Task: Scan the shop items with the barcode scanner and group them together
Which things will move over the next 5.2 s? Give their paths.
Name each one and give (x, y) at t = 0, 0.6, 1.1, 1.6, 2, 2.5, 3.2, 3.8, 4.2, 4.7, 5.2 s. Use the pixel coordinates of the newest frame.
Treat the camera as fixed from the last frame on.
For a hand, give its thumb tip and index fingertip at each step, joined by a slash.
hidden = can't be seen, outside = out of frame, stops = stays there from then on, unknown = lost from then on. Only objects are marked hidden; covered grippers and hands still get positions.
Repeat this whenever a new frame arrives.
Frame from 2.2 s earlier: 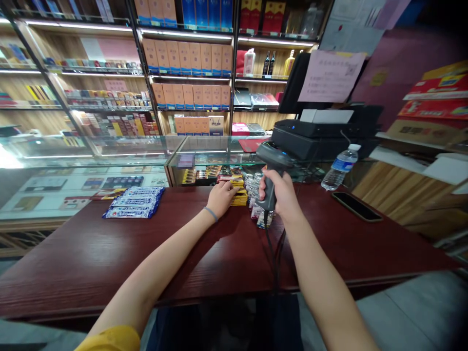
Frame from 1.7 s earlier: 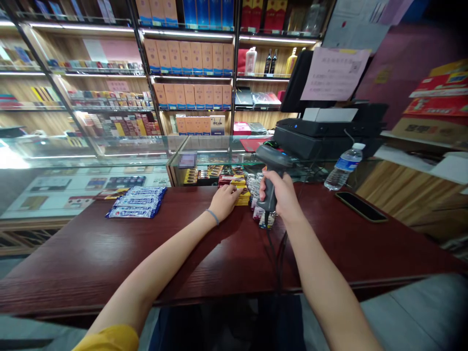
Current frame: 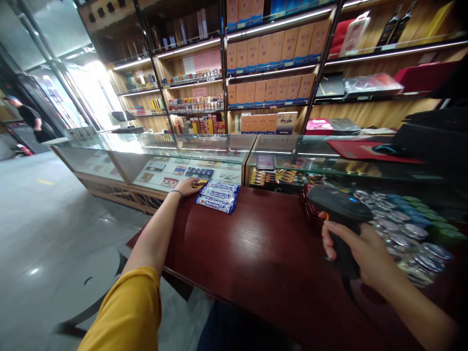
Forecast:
black handheld barcode scanner: (339, 219) (346, 218) (370, 217) (374, 217) (370, 216) (445, 210) outside outside (384, 223) (351, 228) (353, 226)
red and yellow snack packet: (197, 182) (193, 181) (200, 161) (273, 160) (279, 162) (295, 167) (324, 193) (320, 192) stops
blue and white candy stick pack: (214, 205) (214, 205) (214, 205) (214, 205) (214, 205) (214, 205) (214, 205) (214, 205) (214, 205) (213, 207) (219, 189)
left hand: (201, 189)/(199, 181) (193, 183)/(190, 180) (189, 162)/(191, 161) (260, 165)/(261, 164) (270, 167)/(270, 165) (300, 174)/(293, 163) (360, 224)/(373, 221) (319, 209)/(326, 200) (228, 197)/(232, 190) (215, 209)/(218, 204) (221, 192)/(221, 186)
right hand: (322, 220)/(322, 224) (326, 220)/(330, 231) (349, 216)/(345, 218) (355, 215)/(355, 222) (351, 217)/(351, 224) (417, 206)/(420, 213) outside/(463, 206) (447, 207)/(436, 205) (361, 223)/(355, 225) (333, 231)/(330, 229) (334, 229)/(331, 226)

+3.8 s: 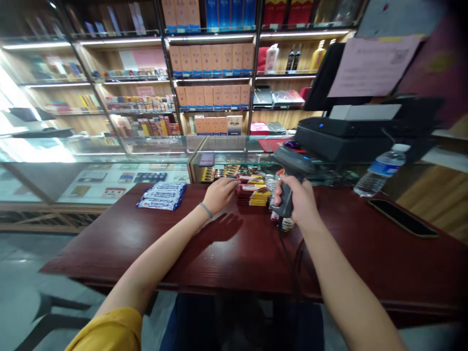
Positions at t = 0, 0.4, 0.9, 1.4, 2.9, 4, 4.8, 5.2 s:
black handheld barcode scanner: (290, 175) (257, 191) (243, 199) (246, 197) (245, 197) (305, 188) (279, 187) (255, 190)
blue and white candy stick pack: (156, 206) (156, 206) (156, 208) (156, 188) (205, 184) (254, 210) (240, 210) (240, 210)
left hand: (236, 191)/(240, 184) (169, 195)/(173, 188) (160, 209)/(163, 204) (158, 191)/(160, 186) (204, 182)/(206, 182) (247, 215)/(253, 216) (189, 184)/(191, 181) (155, 195)/(160, 191)
right hand: (279, 175)/(279, 175) (246, 194)/(246, 196) (233, 203)/(235, 203) (235, 201)/(237, 201) (236, 205)/(242, 206) (296, 187)/(294, 190) (270, 188)/(272, 191) (245, 193)/(249, 197)

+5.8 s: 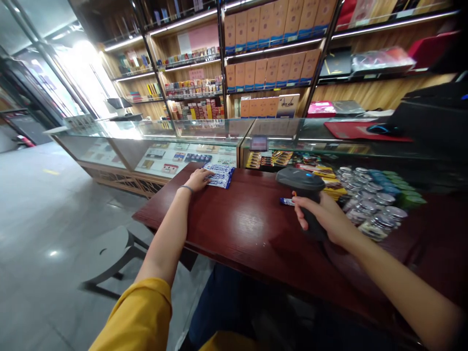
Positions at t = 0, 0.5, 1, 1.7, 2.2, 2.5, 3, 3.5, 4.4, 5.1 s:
black handheld barcode scanner: (304, 191) (303, 189) (321, 186) (308, 193) (378, 179) (402, 178) (411, 178) (400, 175) (350, 186) (341, 188)
blue and white candy stick pack: (213, 181) (217, 159) (248, 171) (254, 178) (294, 180) (327, 203) (332, 207) (333, 206) (312, 203) (312, 203)
blue and white candy stick pack: hidden (214, 183) (214, 183) (214, 183) (214, 183) (214, 183) (214, 183) (214, 183) (214, 182) (228, 170)
left hand: (210, 180)/(214, 175) (212, 166)/(214, 161) (244, 171)/(246, 172) (247, 176)/(249, 184) (274, 186)/(272, 178) (297, 202)/(301, 196) (305, 209)/(307, 206) (296, 197)/(299, 196) (209, 186)/(211, 180) (228, 171)/(229, 165)
right hand: (290, 196)/(295, 200) (290, 194)/(293, 194) (308, 192)/(311, 196) (298, 203)/(309, 210) (358, 180)/(364, 187) (381, 177)/(384, 181) (386, 175)/(390, 180) (378, 177)/(378, 180) (331, 189)/(335, 194) (322, 191)/(331, 203)

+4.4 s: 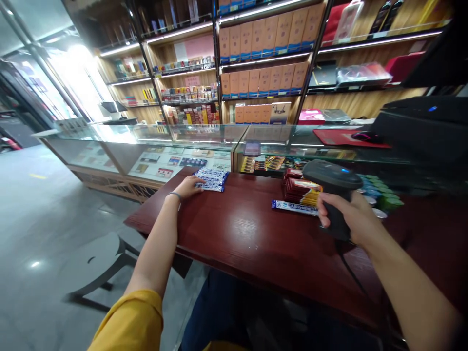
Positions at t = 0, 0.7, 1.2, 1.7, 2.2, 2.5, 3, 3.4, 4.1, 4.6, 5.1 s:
black handheld barcode scanner: (333, 189) (326, 191) (313, 192) (300, 196) (315, 190) (362, 181) (380, 182) (370, 181) (343, 186) (341, 186) (337, 187)
blue and white candy stick pack: (208, 186) (222, 174) (237, 177) (240, 180) (244, 178) (283, 184) (315, 209) (300, 206) stops
blue and white candy stick pack: hidden hidden (203, 182) (203, 182) (203, 182) (203, 182) (203, 182) (203, 182) (208, 182) (209, 170) (233, 161)
left hand: (203, 190)/(206, 184) (221, 175)/(223, 170) (234, 180)/(239, 174) (236, 181)/(241, 177) (240, 179)/(243, 174) (270, 192)/(270, 183) (298, 215)/(302, 211) (262, 188)/(265, 183) (205, 180)/(209, 177) (204, 173)/(205, 171) (235, 168)/(239, 163)
right hand: (317, 193)/(321, 198) (309, 194)/(318, 205) (301, 200)/(308, 208) (292, 207)/(300, 211) (306, 199)/(312, 204) (346, 182)/(348, 188) (359, 179)/(364, 191) (348, 182)/(352, 187) (325, 188)/(333, 204) (325, 188)/(331, 199) (321, 190)/(323, 195)

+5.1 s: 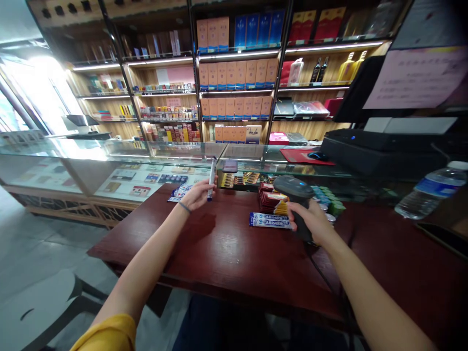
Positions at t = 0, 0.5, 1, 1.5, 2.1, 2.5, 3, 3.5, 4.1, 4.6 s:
black handheld barcode scanner: (296, 198) (283, 202) (281, 203) (302, 197) (322, 192) (324, 191) (321, 192) (317, 192) (303, 198) (276, 207)
blue and white candy stick pack: (212, 178) (232, 184) (233, 185) (239, 185) (284, 220) (286, 218) (287, 218) (280, 218) (265, 217) (265, 217)
left hand: (214, 184)/(218, 180) (230, 188)/(232, 183) (228, 190)/(230, 185) (235, 189)/(236, 184) (265, 229)/(274, 230) (270, 223)/(275, 225) (269, 221)/(274, 222) (259, 218)/(265, 217) (220, 199)/(224, 197) (180, 202)/(183, 197)
right hand: (285, 201)/(288, 205) (276, 209)/(283, 214) (274, 213)/(280, 216) (291, 200)/(293, 202) (310, 192)/(315, 196) (311, 191)/(314, 196) (310, 192)/(313, 195) (305, 194)/(311, 204) (291, 200)/(292, 202) (266, 212)/(272, 219)

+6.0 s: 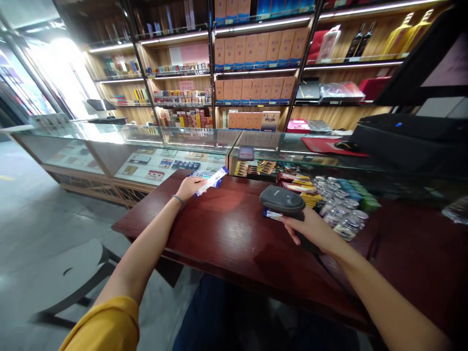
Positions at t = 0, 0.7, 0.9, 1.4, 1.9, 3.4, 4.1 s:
black handheld barcode scanner: (285, 209) (330, 191) (355, 191) (408, 228) (428, 252) (320, 211) (322, 211)
blue and white candy stick pack: (211, 181) (222, 172) (250, 174) (301, 213) (305, 217) (286, 211) (286, 211)
left hand: (208, 182)/(208, 183) (217, 175)/(217, 175) (239, 185)/(237, 179) (281, 213)/(284, 206) (285, 213)/(291, 207) (202, 185)/(207, 180) (207, 187)/(207, 188)
right hand: (278, 217)/(290, 231) (316, 194)/(320, 200) (339, 193)/(340, 195) (381, 230)/(387, 240) (398, 252)/(400, 259) (303, 215)/(310, 230) (304, 216)/(310, 227)

